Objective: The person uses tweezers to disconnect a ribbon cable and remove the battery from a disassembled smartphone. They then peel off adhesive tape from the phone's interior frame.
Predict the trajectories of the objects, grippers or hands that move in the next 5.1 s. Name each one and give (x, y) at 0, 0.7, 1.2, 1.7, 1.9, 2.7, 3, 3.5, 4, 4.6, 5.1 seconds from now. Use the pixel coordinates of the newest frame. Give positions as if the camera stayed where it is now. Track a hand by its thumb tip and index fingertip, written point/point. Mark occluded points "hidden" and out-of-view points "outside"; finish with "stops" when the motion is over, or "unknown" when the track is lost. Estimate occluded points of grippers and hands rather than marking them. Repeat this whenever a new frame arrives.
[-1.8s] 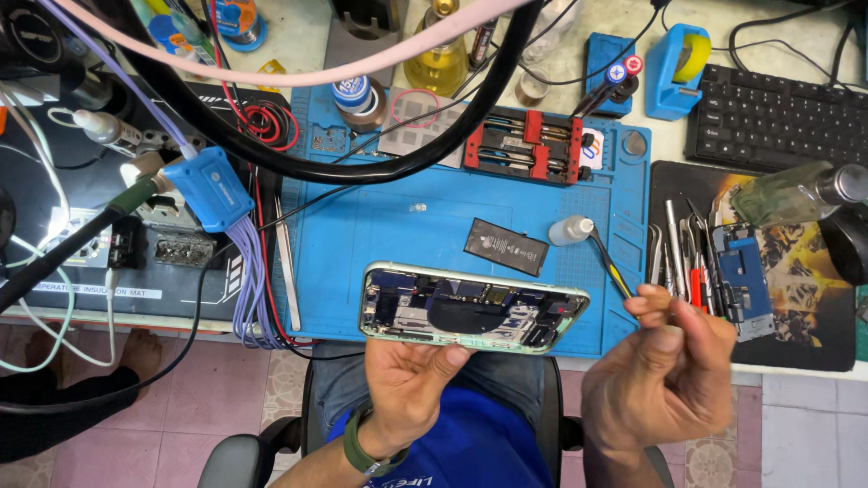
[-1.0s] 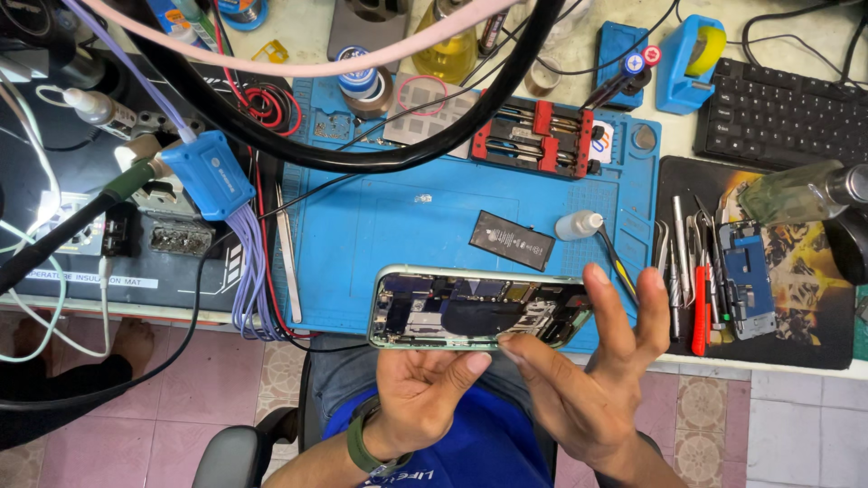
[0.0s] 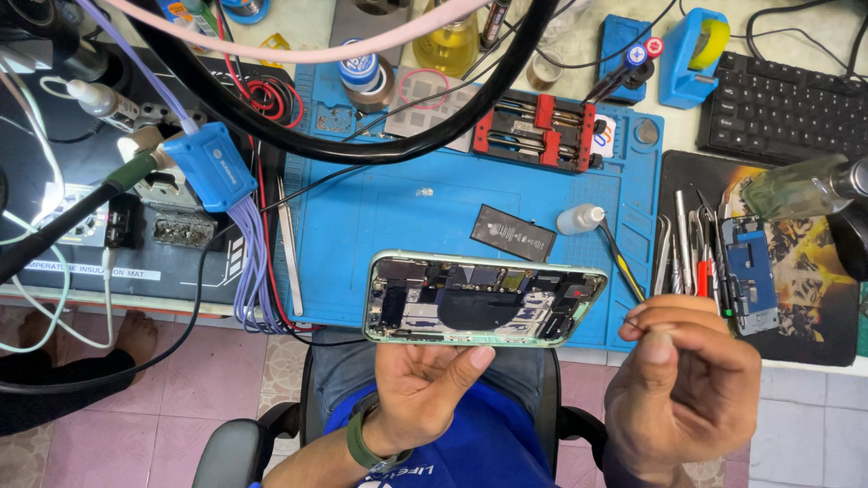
left hand: (479, 355)/(456, 292) (470, 355)/(450, 294) (475, 354)/(459, 293) (478, 365)/(450, 279) (472, 366)/(446, 284) (464, 341)/(460, 290) (465, 334)/(455, 294) (470, 343)/(452, 294) (472, 351)/(453, 301) (467, 342)/(445, 288) (466, 343)/(458, 290)
right hand: (660, 333)/(679, 331) (525, 314)/(526, 301) (539, 329)/(542, 304) (538, 340)/(530, 323) (502, 368)/(481, 323) (509, 349)/(509, 335) (500, 354)/(502, 344) (502, 353)/(508, 346) (496, 345)/(505, 339) (549, 326)/(556, 331) (532, 351)/(514, 341)

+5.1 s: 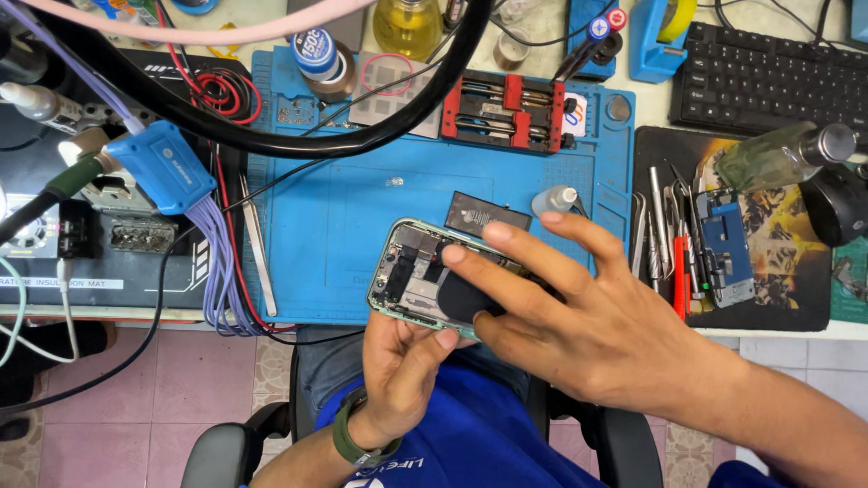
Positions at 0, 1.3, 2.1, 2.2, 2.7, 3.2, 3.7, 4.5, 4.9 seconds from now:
opened mint-green smartphone chassis: (461, 285) (467, 287) (470, 282) (470, 282) (462, 283) (454, 270) (436, 271) (395, 265) (389, 265)
left hand: (443, 330)/(433, 276) (457, 340)/(425, 279) (464, 327)/(430, 273) (466, 329)/(429, 273) (465, 336)/(426, 274) (450, 326)/(411, 263) (441, 311)/(410, 268) (393, 294)/(368, 262) (388, 295)/(362, 261)
right hand: (508, 334)/(489, 325) (529, 353)/(509, 336) (508, 345)/(520, 326) (510, 347)/(520, 325) (493, 328)/(507, 305) (503, 314)/(501, 287) (468, 309)/(469, 286) (444, 142)/(436, 123) (424, 146)/(422, 137)

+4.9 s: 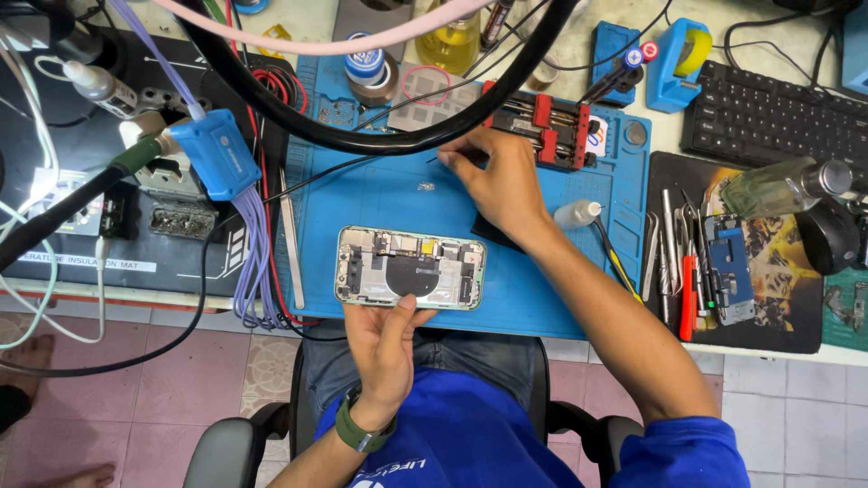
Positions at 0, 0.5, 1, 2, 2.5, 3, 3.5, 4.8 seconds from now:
opened mint-green smartphone chassis: (410, 268) (408, 271) (429, 277) (452, 282) (430, 269) (436, 272) (438, 268) (453, 281)
black phone battery: (494, 233) (494, 233) (494, 233) (494, 233) (494, 233) (525, 259) (570, 273) (452, 292)
left hand: (407, 297)/(383, 263) (384, 300)/(373, 261) (355, 341)/(394, 287) (383, 332)/(432, 293) (337, 312)/(389, 254) (338, 321)/(392, 259) (355, 303)/(395, 251) (436, 298)/(431, 279)
right hand: (451, 157)/(449, 148) (461, 173)/(447, 154) (428, 325)/(417, 299) (427, 338)/(421, 302) (518, 275)/(540, 223) (531, 292)/(549, 234) (580, 312)/(620, 256) (480, 328)/(511, 300)

